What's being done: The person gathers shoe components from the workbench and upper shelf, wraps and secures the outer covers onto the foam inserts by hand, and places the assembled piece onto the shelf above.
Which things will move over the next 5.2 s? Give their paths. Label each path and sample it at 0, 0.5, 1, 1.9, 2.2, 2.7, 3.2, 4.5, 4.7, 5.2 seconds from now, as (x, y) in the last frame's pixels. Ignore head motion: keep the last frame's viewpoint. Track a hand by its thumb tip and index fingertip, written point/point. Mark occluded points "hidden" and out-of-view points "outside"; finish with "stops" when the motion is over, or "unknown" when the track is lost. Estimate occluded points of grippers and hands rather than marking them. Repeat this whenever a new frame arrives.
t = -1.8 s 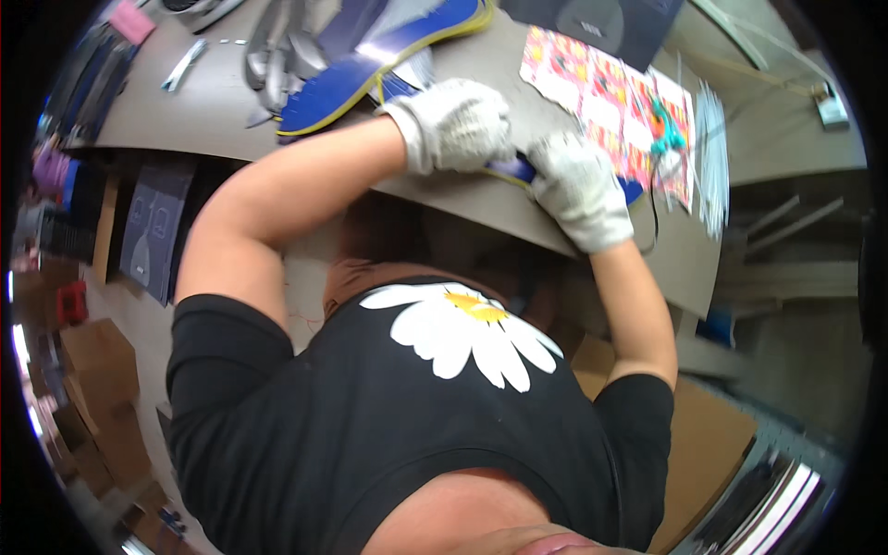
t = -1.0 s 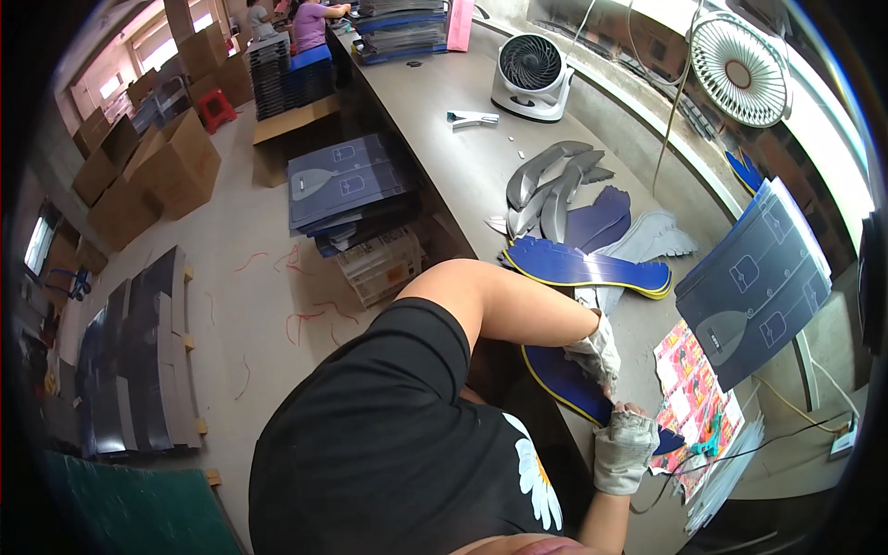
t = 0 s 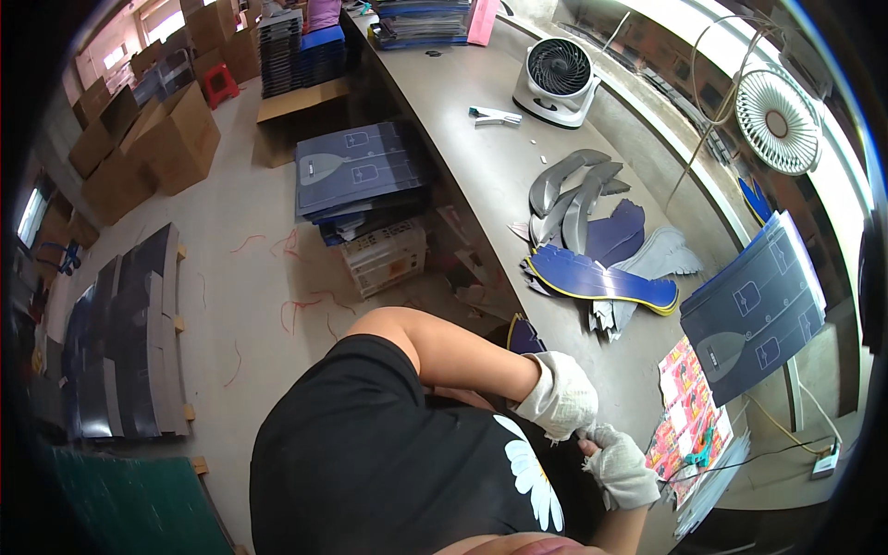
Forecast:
blue shoe cover piece with yellow edge: (524, 337) (487, 326) (527, 418) (519, 430) (522, 445) (510, 425) (518, 423) (523, 456) (527, 462) (528, 434)
left hand: (552, 427)/(563, 423) (523, 411)/(528, 410) (525, 412)/(529, 408) (511, 404)/(521, 400) (510, 420)/(519, 418) (504, 384)/(519, 381) (496, 391)/(513, 393) (507, 434)/(520, 433) (513, 442)/(524, 438) (514, 418)/(536, 418)
right hand: (579, 445)/(580, 433) (544, 428)/(547, 424) (543, 430)/(549, 426) (536, 427)/(544, 422) (529, 437)/(532, 435) (528, 442)/(531, 442) (540, 456)/(546, 453) (529, 450)/(525, 447) (524, 452)/(517, 451) (555, 446)/(554, 453)

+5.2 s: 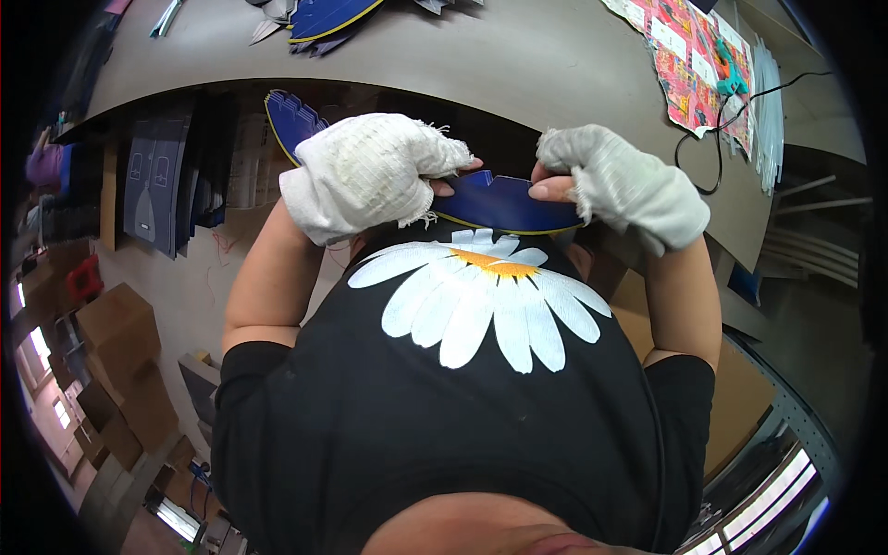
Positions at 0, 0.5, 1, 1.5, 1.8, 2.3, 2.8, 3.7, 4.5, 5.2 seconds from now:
blue shoe cover piece with yellow edge: (479, 198) (498, 211) (497, 230) (496, 215) (489, 210) (493, 224) (502, 192) (484, 202) (526, 220) (518, 217)
left hand: (441, 197)/(468, 170) (481, 200)/(488, 167) (473, 214)/(486, 179) (488, 204)/(491, 191) (491, 198)/(497, 182) (480, 214)/(498, 187) (466, 203)/(470, 171) (444, 195)/(461, 176) (499, 224)/(519, 193) (497, 216)/(511, 186)
right hand: (524, 185)/(537, 187) (528, 207)/(537, 188) (518, 225)/(530, 215) (527, 195)/(528, 180) (519, 208)/(529, 186) (507, 238)/(512, 222) (530, 186)/(545, 174) (512, 211)/(521, 186) (529, 211)/(536, 206) (530, 231)/(540, 216)

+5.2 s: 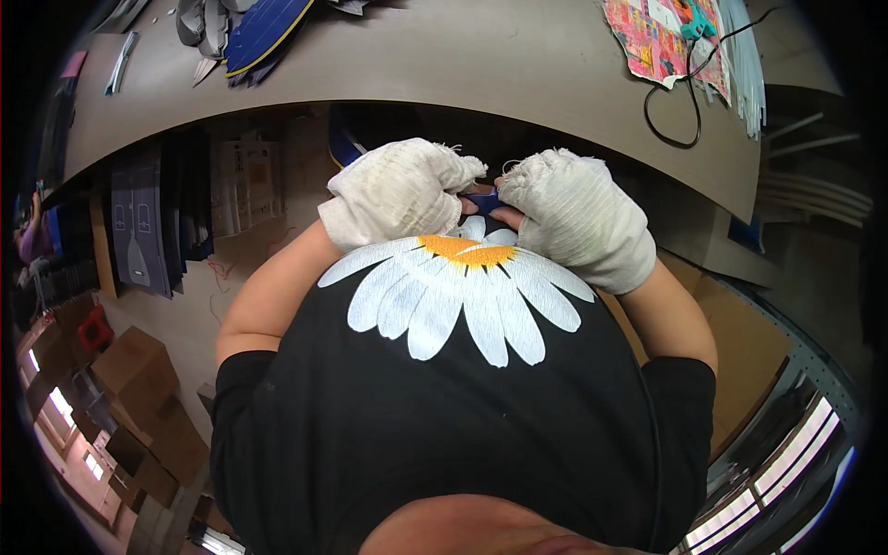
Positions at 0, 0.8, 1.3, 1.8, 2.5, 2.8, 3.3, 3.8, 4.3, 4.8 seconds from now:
blue shoe cover piece with yellow edge: (484, 203) (467, 191) (478, 182) (466, 187) (464, 207) (448, 190) (453, 199) (457, 213) (452, 180) (449, 192)
left hand: (461, 206)/(472, 171) (415, 207)/(443, 116) (407, 201)/(428, 171) (403, 184)/(411, 143) (419, 197)/(436, 173) (414, 182)/(426, 156) (436, 192)/(447, 163) (439, 224)/(447, 205) (407, 184)/(407, 135) (395, 208)/(401, 158)
right hand: (498, 216)/(508, 197) (562, 206)/(567, 199) (547, 182)/(537, 111) (540, 188)/(544, 177) (484, 208)/(525, 193) (475, 193)/(484, 172) (470, 217)/(473, 195) (471, 223)/(474, 204) (481, 189)/(498, 166) (433, 173)/(453, 168)

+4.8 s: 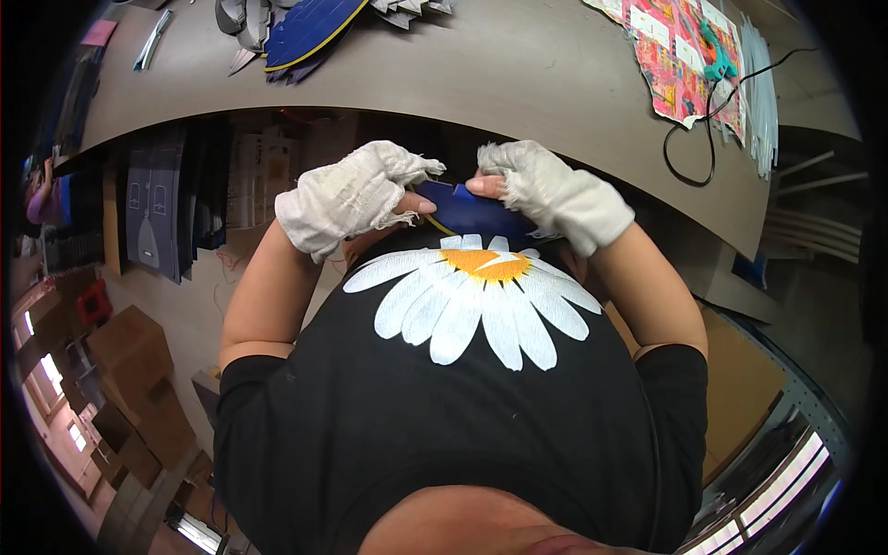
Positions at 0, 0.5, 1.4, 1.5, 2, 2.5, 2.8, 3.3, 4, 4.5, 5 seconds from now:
blue shoe cover piece with yellow edge: (475, 212) (447, 209) (472, 207) (474, 201) (480, 217) (534, 144) (512, 155) (507, 166) (512, 153) (509, 148) (504, 133)
left hand: (421, 222)/(431, 174) (432, 219)/(433, 197) (414, 206)/(405, 181) (401, 192)/(392, 170) (399, 194)/(413, 120) (452, 185)/(503, 92) (460, 204)/(510, 80) (457, 187)/(487, 132) (476, 164)/(493, 119) (482, 183)/(512, 94) (469, 150)/(487, 99)
right hand: (462, 193)/(479, 190) (454, 227)/(466, 197) (506, 252)/(498, 161) (532, 246)/(525, 172) (559, 256)/(559, 221) (588, 200)/(616, 69) (583, 163)/(568, 109) (554, 169)/(535, 126) (545, 156)/(526, 115) (554, 156)/(550, 129) (529, 144)/(531, 119)

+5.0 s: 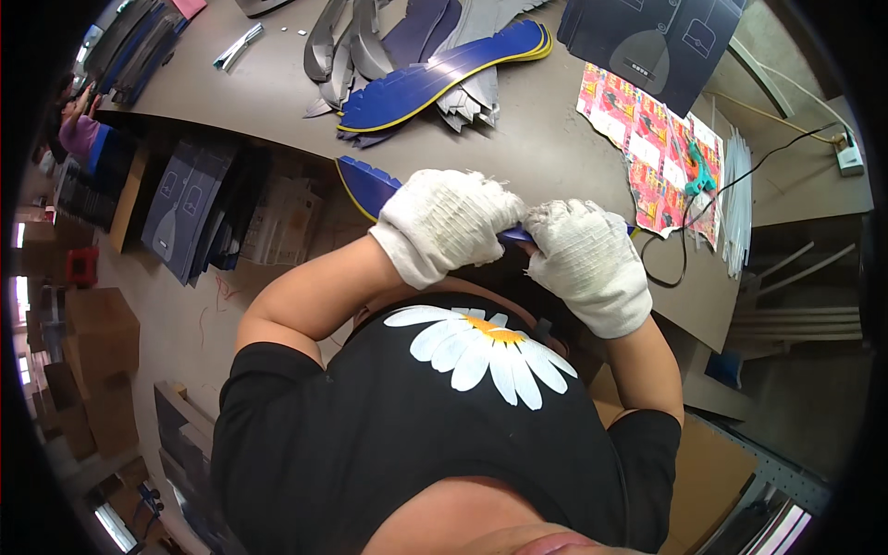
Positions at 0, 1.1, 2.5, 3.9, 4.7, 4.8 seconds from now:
blue shoe cover piece with yellow edge: (516, 234) (502, 225) (523, 261) (547, 104) (581, 151) (579, 144)
stack of blue yellow-edged cover pieces: (438, 74) (438, 74) (438, 74) (438, 74) (467, 59) (469, 57)
left hand: (487, 244)/(509, 206) (431, 233)/(476, 182) (466, 282)/(507, 243) (504, 170)/(513, 106) (463, 85)/(450, 37) (463, 85)/(455, 38)
right hand: (534, 246)/(539, 226) (554, 249)/(555, 223) (556, 274)/(549, 251) (572, 168)/(601, 136) (581, 128)/(571, 148) (577, 122)/(569, 141)

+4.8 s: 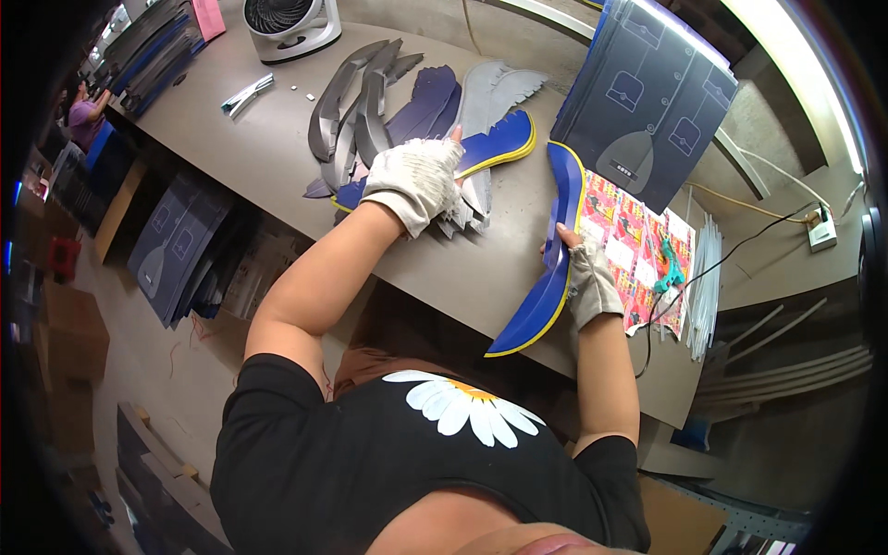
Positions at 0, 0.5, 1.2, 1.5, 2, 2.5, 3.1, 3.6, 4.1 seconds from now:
blue shoe cover piece with yellow edge: (558, 253) (528, 205) (531, 195) stops
stack of blue yellow-edged cover pieces: (465, 153) (430, 96) (490, 180) (534, 289) (518, 304) (505, 297) (512, 295) stops
left hand: (456, 180)/(453, 130) (421, 112)/(400, 80) (458, 220)/(456, 162) (494, 311)/(538, 253) (467, 303)/(512, 275) (460, 302)/(500, 258) (446, 316)/(503, 283) (453, 308)/(486, 286) (464, 307)/(497, 289)
right hand: (558, 222)/(549, 239) (532, 162)/(526, 171) (561, 194)/(569, 186) (674, 289)/(661, 274) (524, 338)/(554, 291) (525, 335)/(546, 295) (533, 339)/(548, 319) (538, 331)/(548, 326) (537, 323)/(537, 315)

